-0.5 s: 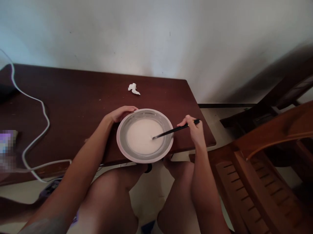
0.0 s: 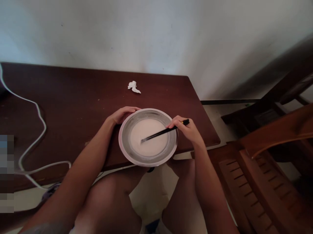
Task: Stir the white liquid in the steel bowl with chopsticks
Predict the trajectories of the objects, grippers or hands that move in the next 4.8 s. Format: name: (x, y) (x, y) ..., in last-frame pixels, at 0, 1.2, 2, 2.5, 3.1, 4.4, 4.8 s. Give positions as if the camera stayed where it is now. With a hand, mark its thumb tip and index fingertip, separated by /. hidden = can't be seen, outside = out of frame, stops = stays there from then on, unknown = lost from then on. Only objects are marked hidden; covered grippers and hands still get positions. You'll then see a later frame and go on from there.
black chopsticks: (165, 131) (173, 124) (181, 124) (172, 133) (181, 123) (170, 132) (169, 131)
right hand: (176, 120)/(173, 128) (182, 114)/(180, 121) (186, 111)/(183, 121) (179, 118)/(178, 126) (187, 113)/(183, 121) (179, 119)/(176, 127) (179, 118)/(176, 126)

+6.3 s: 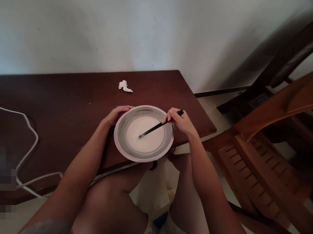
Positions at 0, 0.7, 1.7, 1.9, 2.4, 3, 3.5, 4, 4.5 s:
black chopsticks: (161, 124) (168, 128) (173, 118) (166, 129) (166, 119) (166, 127) (170, 118) (177, 123) (163, 123)
right hand: (171, 110)/(173, 121) (173, 108)/(174, 118) (177, 107)/(177, 116) (172, 114)/(172, 122) (174, 109)/(173, 117) (172, 114)/(173, 121) (174, 110)/(174, 116) (178, 107)/(178, 118) (171, 112)/(171, 120)

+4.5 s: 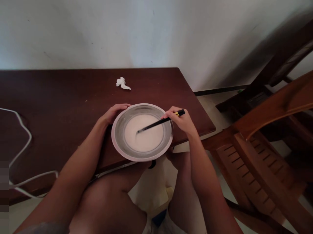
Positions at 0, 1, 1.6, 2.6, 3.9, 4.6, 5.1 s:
black chopsticks: (161, 122) (172, 125) (173, 117) (165, 115) (164, 125) (165, 125) (163, 118)
right hand: (170, 111)/(170, 118) (174, 107)/(173, 118) (176, 106)/(174, 116) (172, 107)/(172, 115) (170, 110)/(170, 119) (170, 111)/(170, 120) (171, 107)/(170, 116)

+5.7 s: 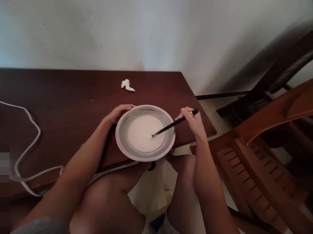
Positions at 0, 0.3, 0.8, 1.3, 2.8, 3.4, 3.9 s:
black chopsticks: (175, 124) (176, 119) (169, 126) (166, 120) (170, 119) (166, 127) (170, 118)
right hand: (178, 107)/(177, 118) (179, 105)/(177, 116) (175, 111)/(174, 120) (173, 111)/(173, 119) (177, 110)/(177, 119) (174, 114)/(174, 122) (176, 110)/(175, 118)

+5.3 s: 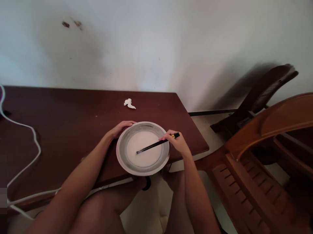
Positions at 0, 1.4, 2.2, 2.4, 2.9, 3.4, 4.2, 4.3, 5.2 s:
black chopsticks: (158, 144) (165, 144) (160, 141) (173, 136) (176, 141) (171, 139) (166, 136) (176, 138) (173, 143)
right hand: (166, 134)/(166, 140) (171, 131)/(171, 139) (166, 134)/(166, 140) (179, 126)/(176, 134) (180, 130)/(178, 139) (179, 127)/(175, 136) (172, 130)/(170, 136) (181, 126)/(177, 136) (177, 128)/(176, 139)

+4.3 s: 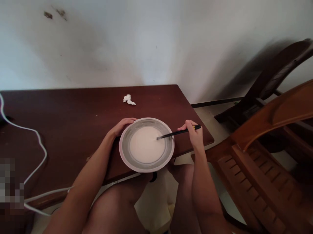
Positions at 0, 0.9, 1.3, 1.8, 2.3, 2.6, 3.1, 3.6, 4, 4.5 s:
black chopsticks: (179, 133) (175, 138) (178, 135) (178, 135) (174, 139) (173, 132) (178, 132) (175, 136) (177, 132) (174, 136)
right hand: (183, 121)/(180, 131) (180, 123)/(179, 134) (182, 124)/(180, 133) (183, 124)/(181, 134) (177, 128)/(175, 138) (178, 123)/(176, 131) (182, 122)/(179, 131) (179, 123)/(176, 134) (181, 121)/(177, 131) (178, 123)/(175, 134)

